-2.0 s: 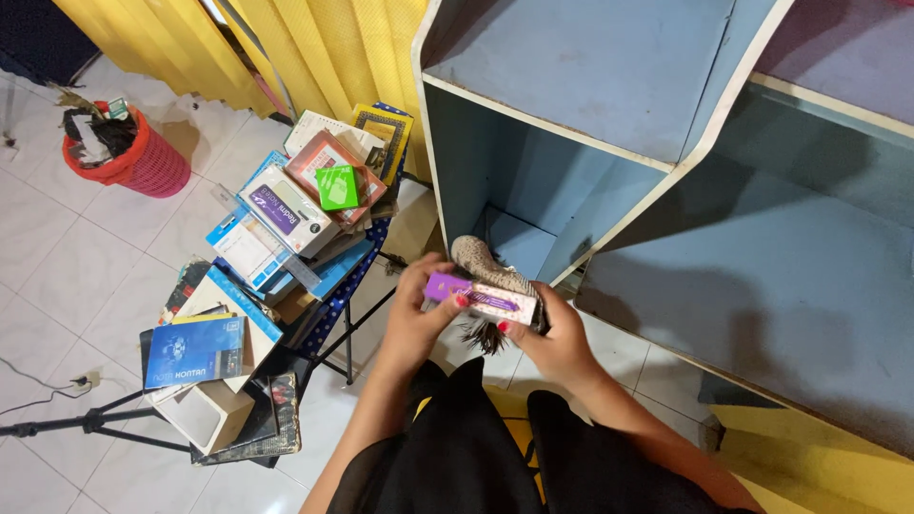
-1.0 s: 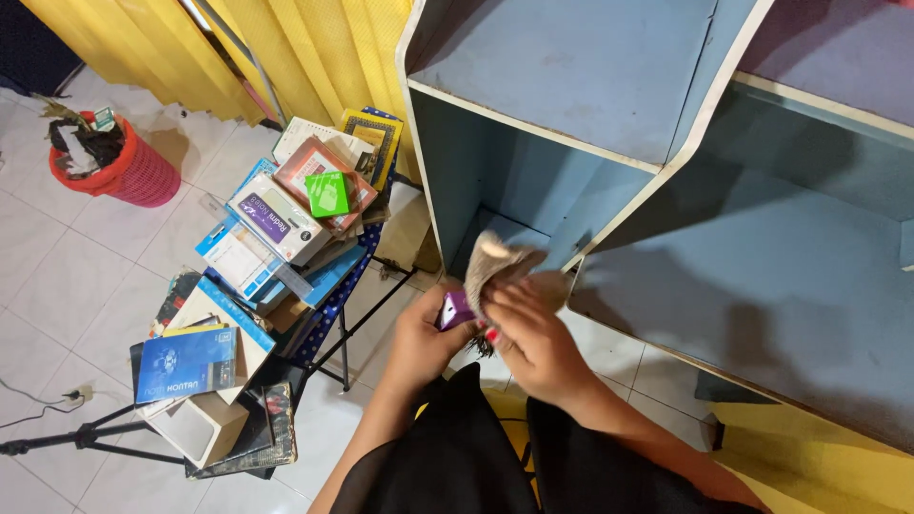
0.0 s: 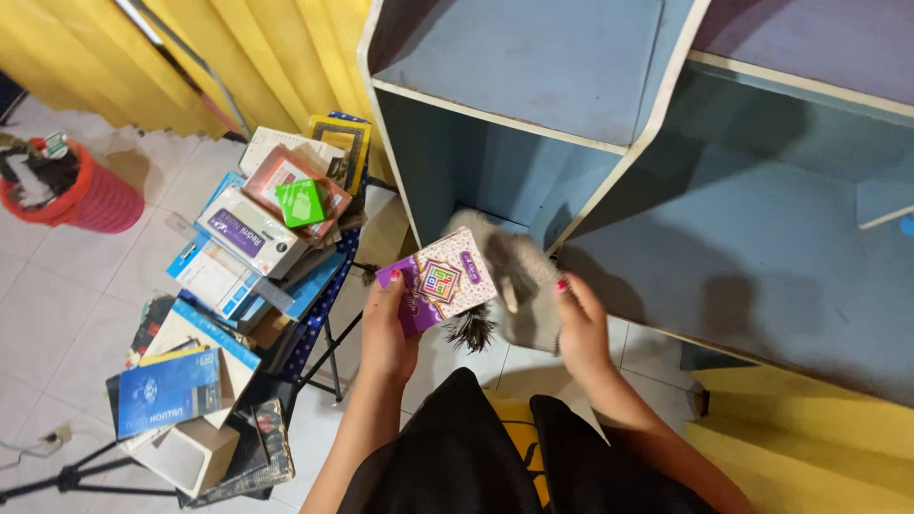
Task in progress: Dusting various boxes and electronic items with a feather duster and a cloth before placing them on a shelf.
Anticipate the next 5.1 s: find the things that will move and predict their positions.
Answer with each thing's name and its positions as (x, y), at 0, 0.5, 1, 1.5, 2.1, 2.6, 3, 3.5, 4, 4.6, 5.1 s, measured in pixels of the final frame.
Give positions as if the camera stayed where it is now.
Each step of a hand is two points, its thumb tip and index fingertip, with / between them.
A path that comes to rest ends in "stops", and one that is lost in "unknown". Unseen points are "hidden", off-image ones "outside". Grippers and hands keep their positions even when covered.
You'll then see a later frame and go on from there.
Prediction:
small purple and white patterned box: (437, 281) (494, 314) (694, 390) outside outside outside hidden hidden hidden hidden hidden
gray-brown woven cloth: (517, 283) (492, 379) (682, 475) outside (899, 378) (882, 332) (813, 319) (869, 303) (784, 328) (881, 303) (867, 309)
left hand: (393, 276)/(411, 264) (452, 272)/(484, 285) (676, 344)/(684, 356) (911, 472)/outside (906, 314)/outside outside outside outside/(909, 235) outside outside outside
right hand: (561, 288)/(546, 278) (508, 368)/(519, 316) (692, 443)/(743, 381) outside (909, 348)/(908, 328) (913, 255)/(912, 255) (838, 252)/(834, 247) (901, 232)/(886, 239) (811, 256)/(804, 257) outside/(913, 230) (909, 234)/(895, 233)

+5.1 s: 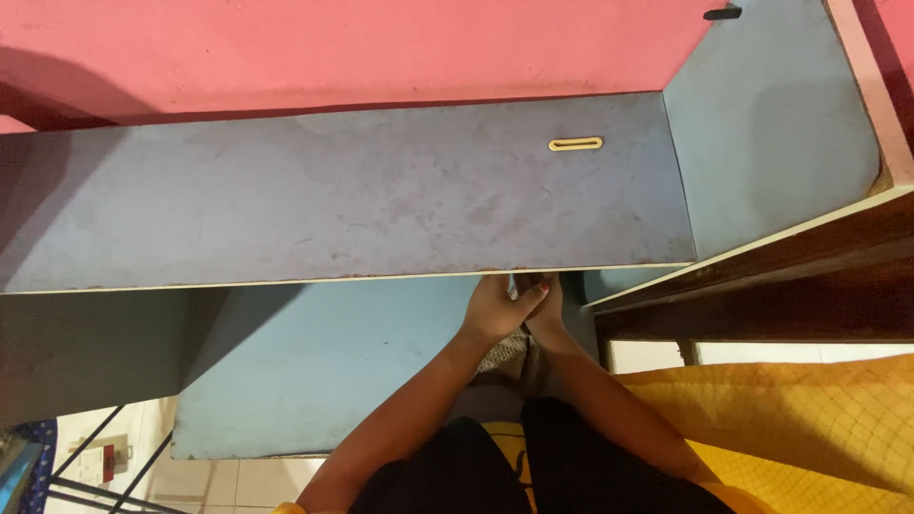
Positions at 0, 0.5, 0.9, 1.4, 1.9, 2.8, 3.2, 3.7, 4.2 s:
gray-brown woven cloth: (508, 358) (510, 361) (477, 377) (342, 476) outside outside outside outside outside
left hand: (543, 289)/(532, 262) (549, 298)/(539, 270) (475, 339)/(474, 312) (295, 470)/(299, 468) outside outside outside outside outside
right hand: (531, 265)/(524, 265) (517, 273)/(520, 270) (472, 305)/(468, 296) (302, 463)/(299, 457) outside outside outside outside outside

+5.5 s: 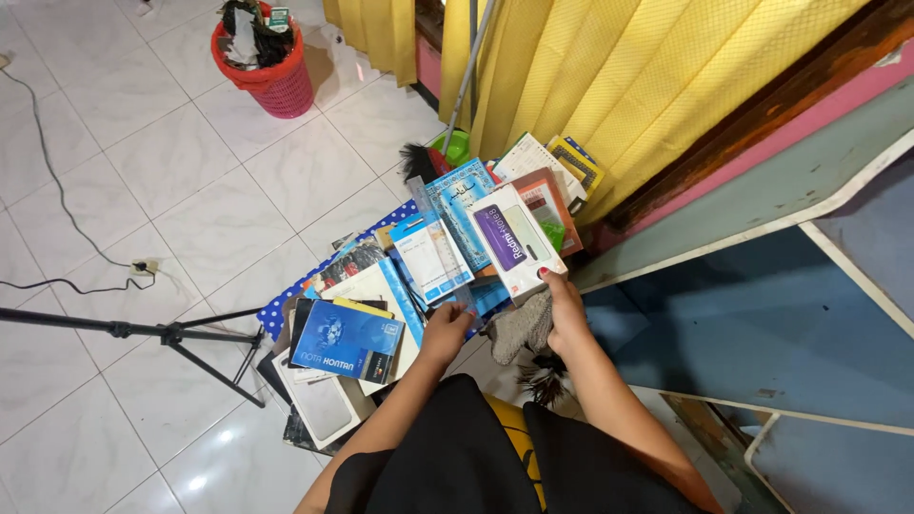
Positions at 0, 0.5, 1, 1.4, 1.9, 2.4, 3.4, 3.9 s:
gray-brown woven cloth: (521, 327) (601, 412) (738, 497) outside (889, 410) (803, 352) outside (908, 404)
Redmi Note 8 phone box: (516, 241) (589, 304) (669, 350) (720, 390) (704, 397) (707, 325) (870, 454) (826, 395)
left hand: (475, 312)/(468, 306) (578, 346)/(565, 308) (665, 370)/(670, 346) (700, 390)/(719, 387) (700, 376)/(725, 385) (701, 326)/(726, 325) (840, 484)/(868, 386) (825, 451)/(807, 334)
right hand: (545, 271)/(533, 268) (663, 351)/(619, 321) (752, 481)/(745, 449) outside (817, 455)/outside (753, 441)/(825, 368) outside (876, 446)/outside

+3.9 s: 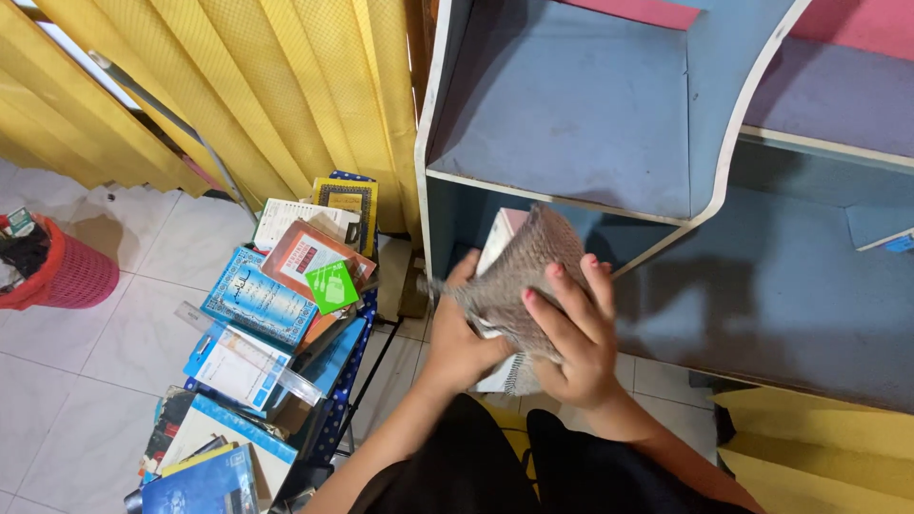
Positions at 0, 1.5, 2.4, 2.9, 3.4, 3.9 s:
gray-brown woven cloth: (523, 283) (569, 265) (526, 250) (479, 240) (474, 319) (544, 288)
Redmi Note 8 phone box: (507, 300) (505, 345) (497, 335) (445, 305) (423, 266) (474, 295)
left hand: (528, 345)/(480, 257) (427, 315)/(475, 291) (494, 353)/(480, 308) (450, 314)/(434, 286) (416, 289)/(397, 265) (467, 316)/(451, 275)
right hand: (533, 325)/(533, 293) (592, 275)/(582, 254) (529, 285)/(519, 264) (473, 339)/(468, 313) (474, 369)/(472, 331) (508, 331)/(511, 287)

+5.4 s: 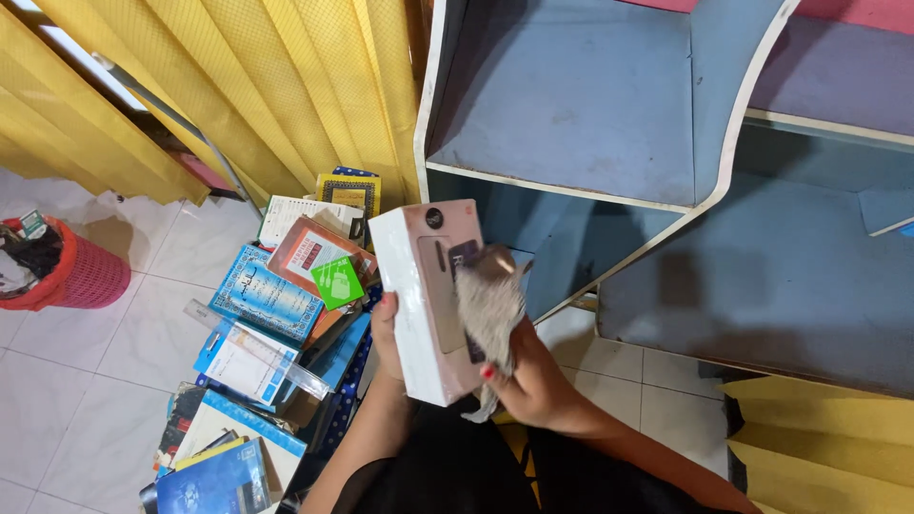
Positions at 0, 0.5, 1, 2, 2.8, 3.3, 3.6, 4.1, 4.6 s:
gray-brown woven cloth: (491, 310) (522, 310) (608, 400) (657, 260) (610, 217) (613, 207) (611, 211) (628, 204) (636, 212)
Redmi Note 8 phone box: (434, 300) (455, 302) (532, 291) (577, 148) (598, 148) (659, 97) (672, 89) (667, 101) (661, 107)
left hand: (387, 296)/(428, 270) (422, 307)/(455, 282) (511, 269)/(555, 267) (591, 157)/(588, 91) (552, 129)/(540, 57) (656, 133)/(617, 60) (669, 139)/(629, 64) (642, 97)/(624, 34) (652, 111)/(634, 42)
right hand: (479, 363)/(477, 301) (531, 314)/(524, 290) (598, 361)/(555, 332) (628, 202)/(639, 148) (580, 149)/(632, 94) (614, 125)/(679, 99) (626, 133)/(708, 80) (657, 126)/(730, 70) (658, 120)/(748, 58)

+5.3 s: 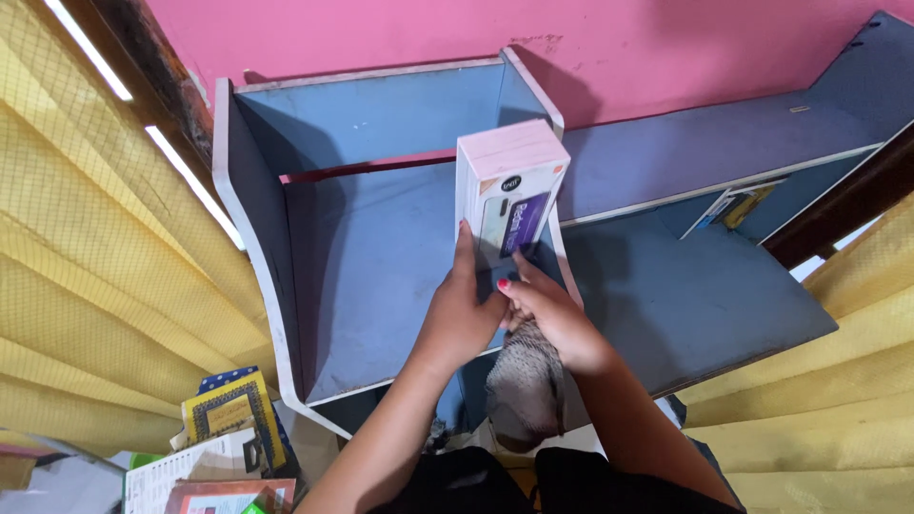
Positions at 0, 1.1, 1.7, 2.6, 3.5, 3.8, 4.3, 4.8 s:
gray-brown woven cloth: (524, 385) (497, 318) (506, 341) outside outside (339, 497) (322, 506) outside
Redmi Note 8 phone box: (510, 194) (477, 135) (467, 120) (467, 120) hidden hidden hidden hidden
orange-brown book: (231, 500) (231, 500) (231, 500) (231, 500) (231, 500) outside outside outside
small bright green box: (251, 510) (251, 510) (251, 510) (251, 510) (251, 510) outside outside outside
left hand: (499, 291)/(456, 222) (486, 206)/(428, 156) (472, 240)/(462, 230) outside outside outside outside outside
right hand: (508, 284)/(510, 256) (474, 193)/(483, 179) (465, 208)/(463, 199) outside (286, 504)/(291, 499) (299, 464)/(308, 461) (289, 486)/(286, 485) outside

